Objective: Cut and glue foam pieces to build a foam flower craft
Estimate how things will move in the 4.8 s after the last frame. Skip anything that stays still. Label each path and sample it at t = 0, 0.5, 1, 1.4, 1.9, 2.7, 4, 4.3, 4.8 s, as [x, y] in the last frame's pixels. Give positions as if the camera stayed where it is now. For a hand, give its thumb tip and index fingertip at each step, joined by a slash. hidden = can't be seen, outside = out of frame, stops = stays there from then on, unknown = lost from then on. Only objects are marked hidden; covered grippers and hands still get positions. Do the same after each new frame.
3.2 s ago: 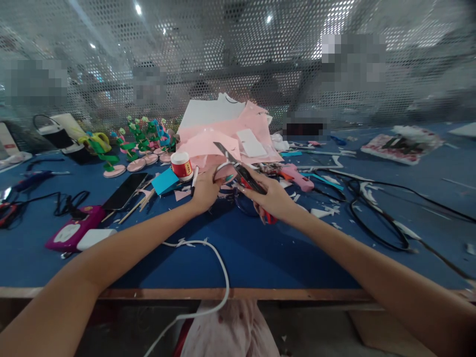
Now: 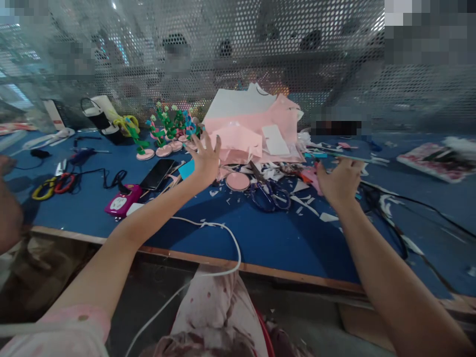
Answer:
large blue-handled scissors: [266, 187] [266, 187] [266, 187] [266, 187] [266, 187] [266, 187] [264, 184] [274, 178] [283, 165]
thin wooden stick: hidden hidden hidden [215, 154] [224, 158] hidden [237, 164] [232, 159] [239, 152]
left hand: [218, 159]/[220, 138] [216, 155]/[219, 146] [209, 166]/[210, 166] [194, 148]/[199, 148] [216, 160]/[224, 159] [230, 169]/[243, 147] [231, 177]/[235, 172] [230, 173]/[233, 172] [234, 169]/[236, 168]
right hand: [317, 165]/[335, 158] [291, 168]/[294, 153] [278, 172]/[280, 165] [276, 174]/[276, 169] [266, 176]/[276, 153] [277, 175]/[272, 175] [264, 197]/[271, 184] [268, 181]/[277, 176] [273, 177]/[285, 168]

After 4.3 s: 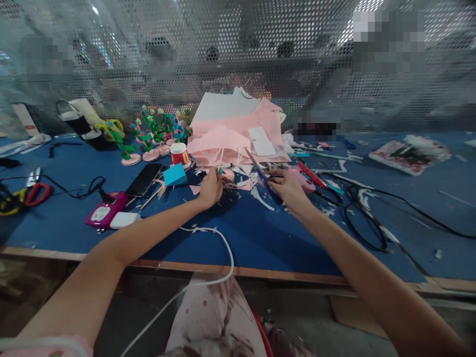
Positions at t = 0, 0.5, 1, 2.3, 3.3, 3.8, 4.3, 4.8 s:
large blue-handled scissors: [263, 178] [271, 165] [267, 165] [277, 172] [277, 176] [278, 178] [293, 174] [308, 170]
thin wooden stick: [221, 162] [227, 154] [229, 153] [228, 142] [221, 147] [225, 159] [228, 152] [227, 158]
left hand: [220, 176]/[223, 175] [224, 171]/[225, 171] [223, 167]/[228, 173] [236, 161]/[240, 154] [233, 157]/[234, 150] [248, 173]/[244, 166] [234, 152]/[235, 156] [230, 151]/[230, 158]
right hand: [257, 182]/[266, 176] [261, 177]/[273, 168] [259, 182]/[264, 174] [295, 164]/[262, 180] [265, 174]/[261, 183] [261, 176]/[260, 191] unknown

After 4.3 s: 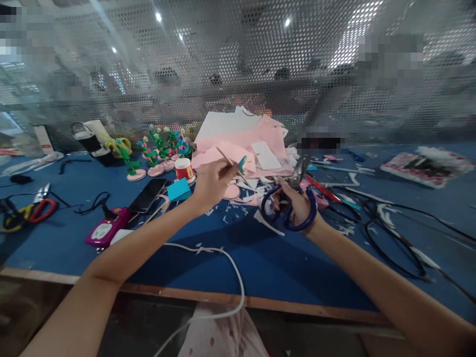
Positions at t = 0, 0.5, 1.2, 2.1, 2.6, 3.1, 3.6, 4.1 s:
large blue-handled scissors: [304, 190] [320, 185] [303, 187] [295, 189] [288, 195] [280, 200] [285, 197] [281, 199]
thin wooden stick: [233, 167] [233, 173] [225, 159] [228, 173] [255, 160] [260, 173] stops
left hand: [239, 166]/[241, 171] [235, 166]/[235, 173] [223, 150]/[226, 159] [225, 160]/[227, 160] [242, 173]/[236, 159] [250, 179]/[241, 161] [233, 159]/[235, 159] [243, 174]/[245, 173]

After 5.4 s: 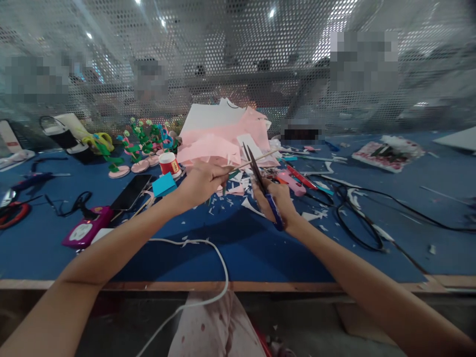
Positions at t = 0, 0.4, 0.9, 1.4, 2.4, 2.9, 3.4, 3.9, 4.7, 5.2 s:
thin wooden stick: [247, 164] [247, 165] [250, 164] [252, 165] [247, 172] [247, 172] [252, 174] stops
left hand: [229, 174]/[234, 180] [229, 175]/[236, 177] [228, 176]/[230, 185] [229, 178]/[235, 181] [221, 181]/[235, 174] [221, 179]/[234, 170] [228, 185]/[240, 176] [229, 188]/[240, 179] [222, 182]/[236, 171] [226, 185]/[238, 175]
right hand: [252, 183]/[253, 193] [253, 182]/[259, 193] [254, 181]/[257, 191] [254, 181]/[259, 188] [249, 184]/[253, 182] [248, 183]/[252, 187] [249, 184]/[254, 190] stops

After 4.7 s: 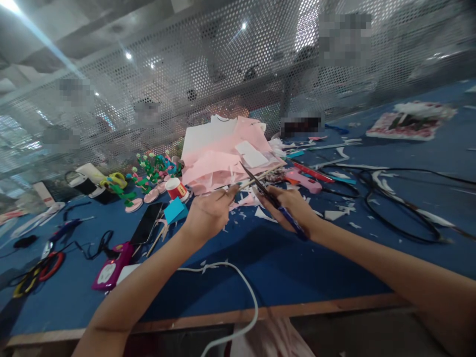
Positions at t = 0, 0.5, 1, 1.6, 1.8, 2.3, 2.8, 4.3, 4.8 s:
thin wooden stick: [254, 181] [254, 185] [258, 190] [256, 186] [251, 178] [252, 184] [253, 183] [257, 189] [259, 191]

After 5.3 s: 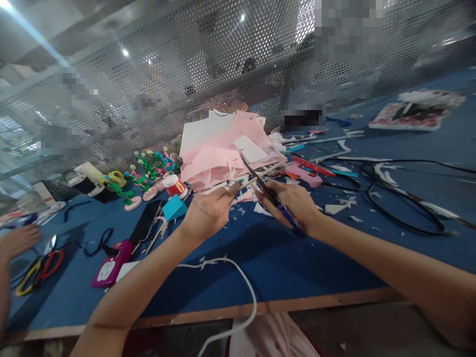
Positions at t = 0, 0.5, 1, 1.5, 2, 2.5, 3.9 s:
left hand: [227, 198]/[239, 182] [225, 197]/[237, 181] [224, 197]/[237, 181] [227, 199]/[240, 183] [229, 197]/[239, 182] [228, 198]/[240, 184] [233, 198]/[247, 195]

